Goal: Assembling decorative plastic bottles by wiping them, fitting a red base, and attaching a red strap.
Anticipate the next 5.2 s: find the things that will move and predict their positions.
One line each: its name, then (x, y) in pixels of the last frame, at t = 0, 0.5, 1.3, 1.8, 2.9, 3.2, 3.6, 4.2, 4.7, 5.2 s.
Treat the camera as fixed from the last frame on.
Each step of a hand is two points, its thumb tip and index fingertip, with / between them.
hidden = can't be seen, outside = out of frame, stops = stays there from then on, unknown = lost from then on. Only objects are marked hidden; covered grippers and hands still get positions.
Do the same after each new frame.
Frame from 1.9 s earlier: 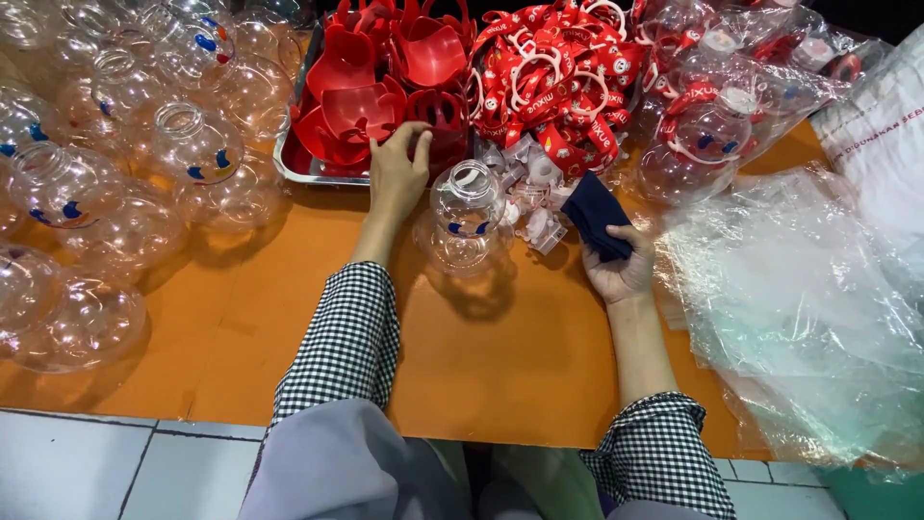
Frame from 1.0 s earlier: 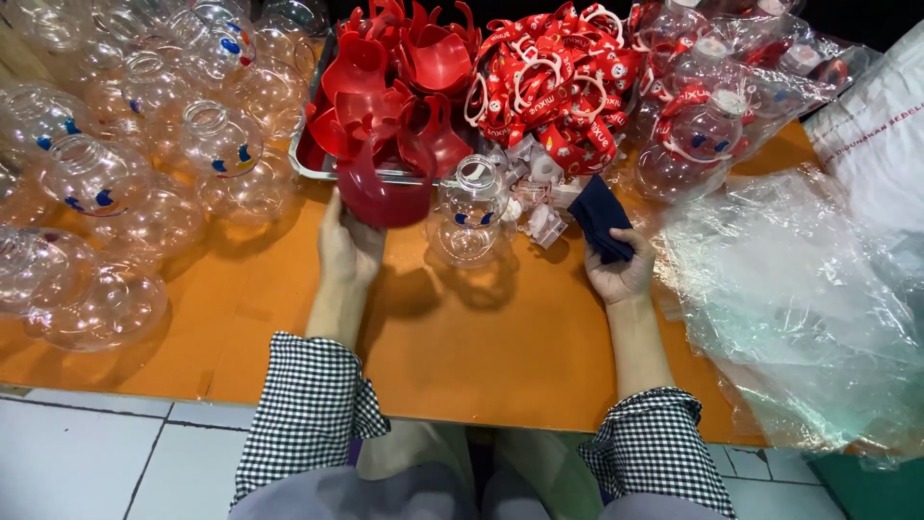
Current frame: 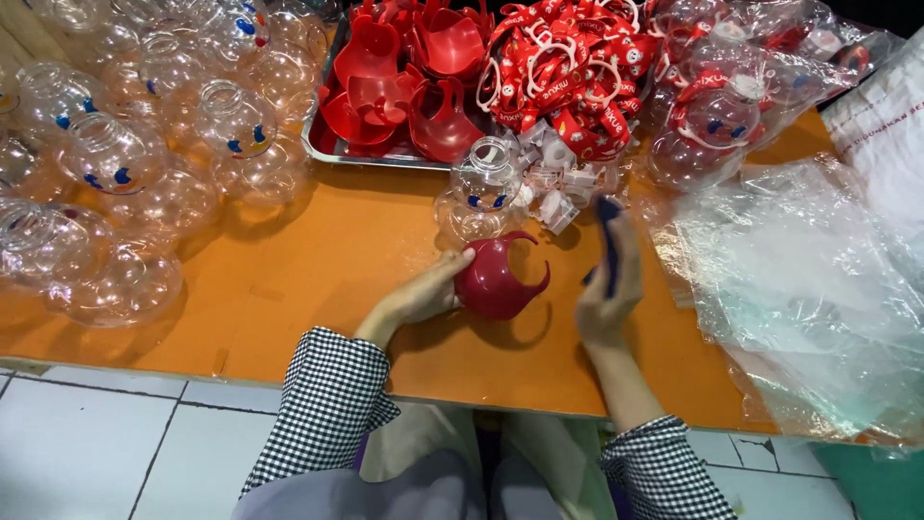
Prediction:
red plastic bottle base: (498, 277) (490, 278) (516, 297) (518, 293) (514, 294) (509, 298) (511, 291) (527, 292) (512, 292) (514, 290)
dark blue wiping cloth: (609, 246) (522, 268) (502, 280) (505, 284) (524, 252) (527, 250) (525, 248) (623, 228) (524, 292) (543, 284)
left hand: (479, 247)/(476, 258) (485, 252)/(489, 250) (499, 330)/(490, 258) (494, 331)/(492, 259) (520, 336)/(507, 261) (513, 336)/(504, 264) (521, 335)/(503, 263) (528, 341)/(504, 254) (520, 339)/(503, 258) (530, 335)/(491, 262)
right hand: (614, 256)/(612, 229) (516, 294)/(502, 259) (486, 324)/(474, 283) (490, 322)/(478, 284) (523, 249)/(500, 234) (515, 264)/(505, 233) (513, 260)/(501, 232) (648, 230)/(643, 214) (528, 332)/(512, 294) (547, 318)/(541, 280)

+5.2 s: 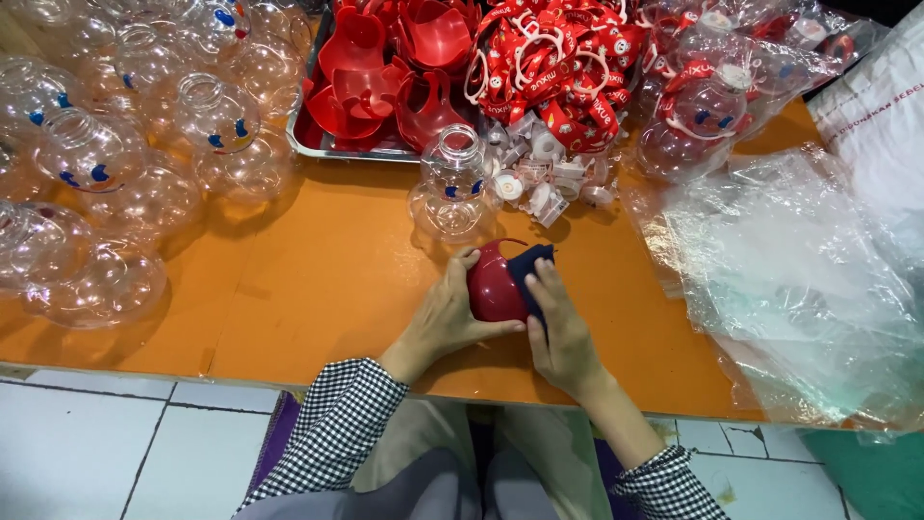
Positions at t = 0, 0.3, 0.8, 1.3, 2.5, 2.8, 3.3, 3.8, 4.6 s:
red plastic bottle base: (502, 285) (501, 285) (501, 285) (502, 281) (507, 283) (502, 293) (496, 295) (500, 292) (525, 295)
dark blue wiping cloth: (531, 277) (547, 279) (523, 281) (512, 290) (496, 283) (496, 258) (496, 271) (515, 262) (553, 268)
left hand: (519, 330)/(479, 257) (515, 330)/(475, 257) (517, 335)/(478, 260) (513, 332)/(478, 259) (509, 337)/(484, 252) (518, 340)/(489, 240) (512, 340)/(487, 244) (509, 340)/(495, 245) (511, 317)/(506, 287)
right hand: (535, 312)/(529, 273) (539, 303)/(542, 266) (544, 313)/(509, 294) (534, 318)/(500, 301) (509, 308)/(475, 297) (527, 262)/(490, 253) (514, 301)/(487, 273) (518, 294)/(508, 253) (569, 293)/(557, 260)

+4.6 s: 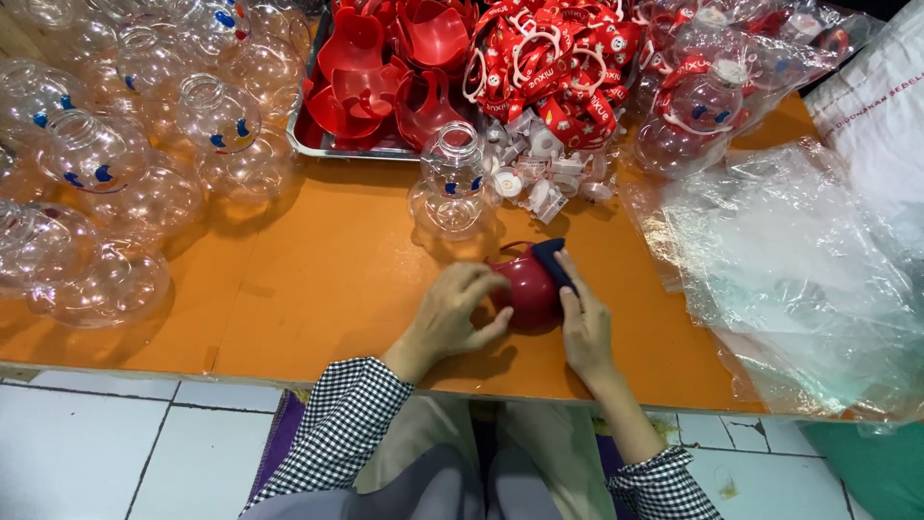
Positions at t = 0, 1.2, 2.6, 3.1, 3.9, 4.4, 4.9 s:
red plastic bottle base: (525, 290) (508, 277) (525, 267) (522, 262) (518, 257) (516, 255) (524, 258)
dark blue wiping cloth: (553, 264) (521, 236) (497, 251) (493, 260) (539, 230) (535, 234) (509, 249)
left hand: (512, 313)/(507, 283) (508, 305)/(497, 274) (491, 303)/(494, 278) (485, 283)/(496, 260) (483, 291)/(486, 237) (483, 291)/(486, 237) (489, 285)/(483, 234)
right hand: (569, 288)/(557, 256) (527, 274)/(517, 238) (496, 288)/(485, 251) (493, 304)/(477, 272) (525, 266)/(526, 228) (520, 272)/(518, 233) (498, 294)/(495, 254)

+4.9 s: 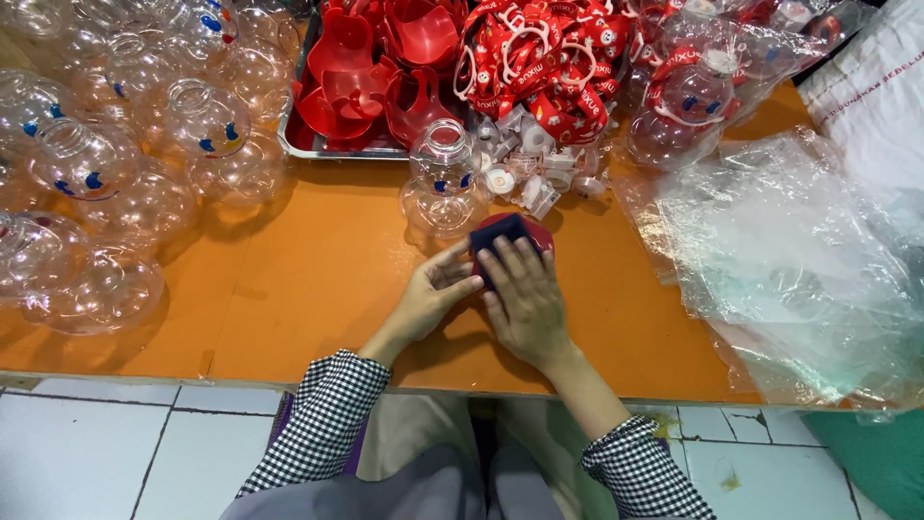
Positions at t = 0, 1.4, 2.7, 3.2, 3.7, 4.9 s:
red plastic bottle base: (514, 254) (502, 268) (498, 269) (502, 258) (520, 281) (507, 275)
dark blue wiping cloth: (500, 246) (518, 227) (503, 234) (529, 252) (539, 241) (485, 283)
left hand: (481, 283)/(473, 231) (492, 294)/(480, 242) (492, 299)/(484, 247) (486, 288)/(477, 238) (494, 308)/(495, 258) (481, 282)/(473, 232)
right hand: (489, 291)/(485, 251) (520, 258)/(510, 225) (502, 261)/(493, 232) (510, 286)/(526, 241) (553, 252)/(534, 246) (486, 319)/(485, 275)

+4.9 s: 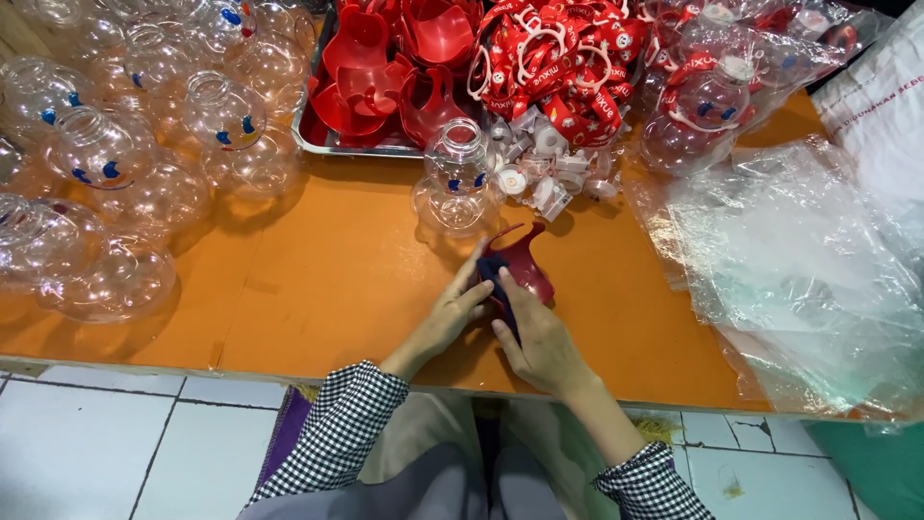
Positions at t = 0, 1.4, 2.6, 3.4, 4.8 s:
dark blue wiping cloth: (495, 282) (515, 277) (513, 279) (528, 283) (525, 271)
left hand: (491, 281)/(484, 231) (485, 303)/(479, 234) (489, 278)/(485, 231) (487, 273)/(499, 245) (487, 268)/(490, 228)
right hand: (495, 318)/(496, 274) (512, 320)/(503, 287) (519, 332)/(500, 283) (521, 331)/(507, 287) (525, 320)/(506, 274)

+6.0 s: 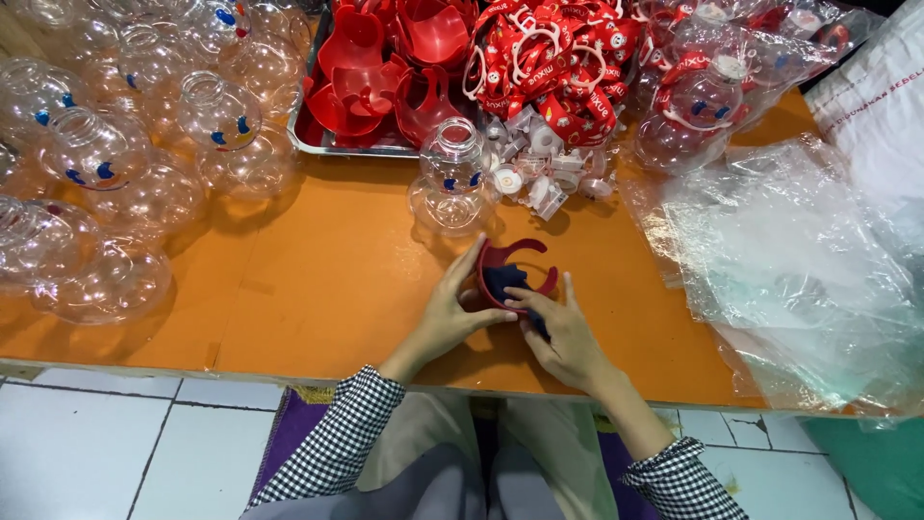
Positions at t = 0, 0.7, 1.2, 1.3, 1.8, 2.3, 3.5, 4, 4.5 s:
dark blue wiping cloth: (508, 286) (518, 286) (507, 294) (504, 292) (514, 262) (533, 265) (493, 272) (506, 281) (497, 290)
left hand: (520, 318)/(487, 231) (514, 315)/(482, 233) (507, 319)/(482, 233) (504, 320)/(480, 233) (518, 333)/(486, 236) (519, 327)/(493, 237) (491, 291)/(471, 231) (495, 289)/(483, 233) (479, 260)/(491, 236)
right hand: (521, 325)/(509, 303) (536, 331)/(516, 299) (525, 334)/(503, 304) (516, 337)/(493, 298) (487, 332)/(495, 271) (492, 329)/(504, 267) (481, 356)/(476, 291) (490, 356)/(485, 284) (460, 366)/(478, 293)

